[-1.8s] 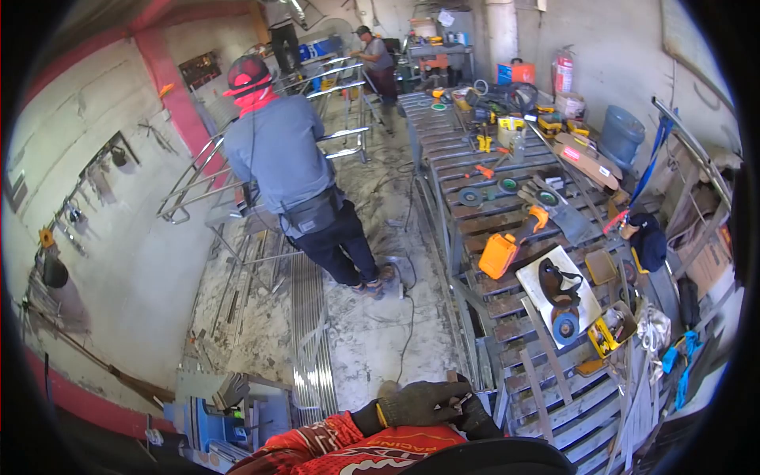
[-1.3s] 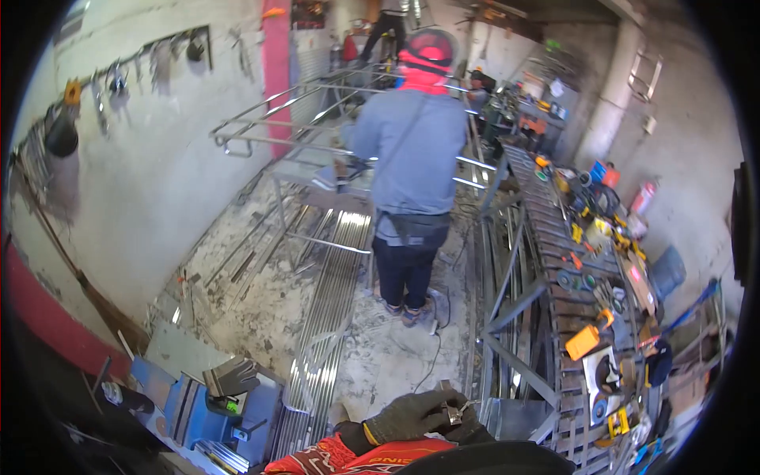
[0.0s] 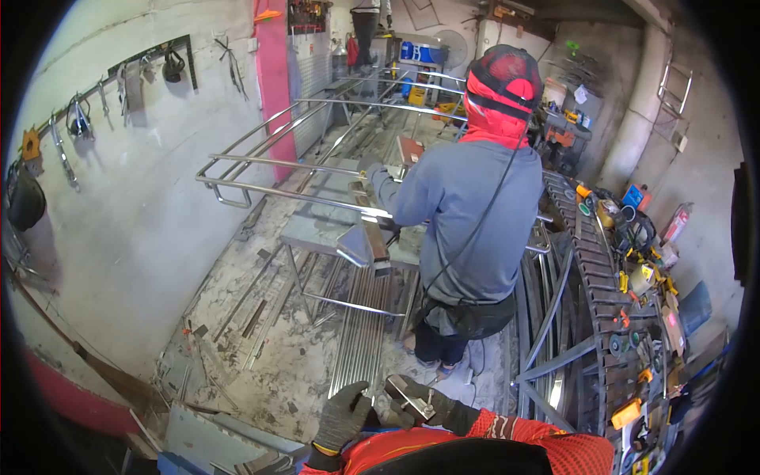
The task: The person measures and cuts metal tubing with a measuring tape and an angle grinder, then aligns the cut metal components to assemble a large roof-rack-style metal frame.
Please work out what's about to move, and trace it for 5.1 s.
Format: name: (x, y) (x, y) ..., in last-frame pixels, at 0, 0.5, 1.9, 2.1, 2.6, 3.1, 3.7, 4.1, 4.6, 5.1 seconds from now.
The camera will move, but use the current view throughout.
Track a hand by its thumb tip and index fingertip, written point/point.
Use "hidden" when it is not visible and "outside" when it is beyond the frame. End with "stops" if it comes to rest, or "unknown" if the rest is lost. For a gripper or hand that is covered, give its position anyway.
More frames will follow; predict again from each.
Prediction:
small metal clamp with T-handle screw: (411, 398) (386, 358) (337, 336) (334, 332) (337, 327) hidden hidden hidden hidden hidden
left hand: (368, 399)/(365, 384) (331, 368)/(330, 369) (284, 375)/(287, 374) stops
right hand: (410, 388)/(394, 390) (369, 335)/(360, 336) (335, 328)/(332, 323) (334, 325)/(331, 322) (335, 318)/(332, 316) unknown

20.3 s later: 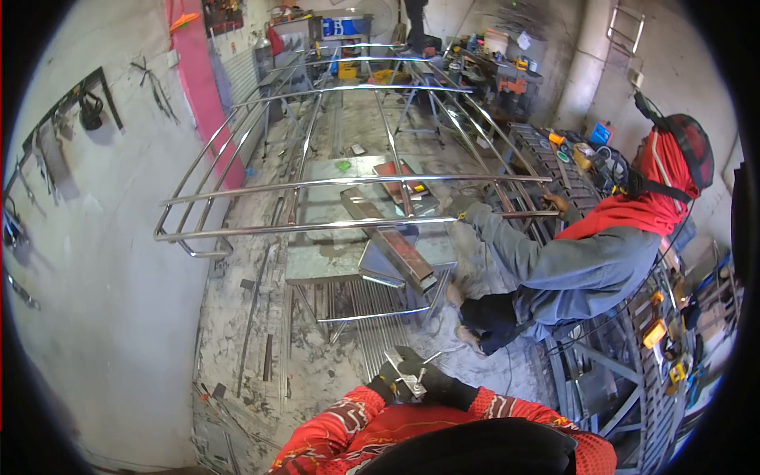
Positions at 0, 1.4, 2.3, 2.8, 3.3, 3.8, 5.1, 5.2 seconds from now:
small metal clamp with T-handle screw: (406, 375) (412, 389) (414, 391) (412, 396) (412, 396) (403, 398) (447, 356) (448, 349)
left hand: (398, 394)/(399, 383) (413, 374)/(415, 371) (422, 371)/(412, 365) (415, 391)/(410, 382) (421, 393)/(420, 385) (411, 390)/(414, 380) (372, 381)/(370, 384) (360, 401)/(357, 401)
right hand: (404, 371)/(396, 362) (396, 396)/(384, 381) (414, 398)/(391, 376) (413, 405)/(392, 384) (411, 403)/(388, 380) (409, 402)/(385, 381) (448, 355)/(423, 344) (444, 354)/(429, 341)

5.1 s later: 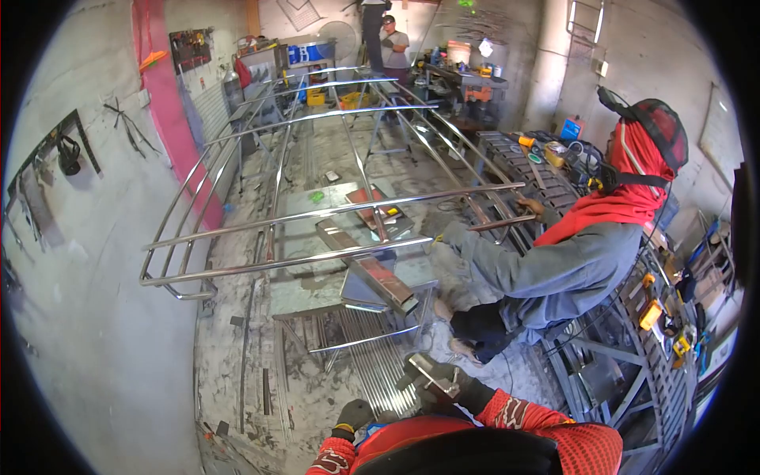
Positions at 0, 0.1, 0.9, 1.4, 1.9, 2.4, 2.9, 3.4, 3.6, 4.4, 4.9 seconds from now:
small metal clamp with T-handle screw: (435, 375) (435, 368) (430, 391) (428, 413) (484, 460) (511, 465) (504, 474) (510, 448) (499, 421) (465, 266) (420, 214)
left hand: (369, 405)/(368, 408) (361, 425)/(358, 425) (363, 415)/(365, 419) (351, 457)/(348, 449) (390, 464)/(386, 463) outside outside outside (382, 460)/(379, 460) (334, 255)/(325, 245) (323, 232)/(311, 221)
right hand: (436, 374)/(410, 366) (431, 374)/(415, 363) (419, 385)/(398, 372) (415, 405)/(403, 388) (471, 454)/(455, 440) (518, 468)/(504, 459) (511, 470)/(498, 461) (501, 448)/(488, 440) (503, 414)/(482, 411) (460, 256)/(448, 251) (420, 204)/(414, 206)

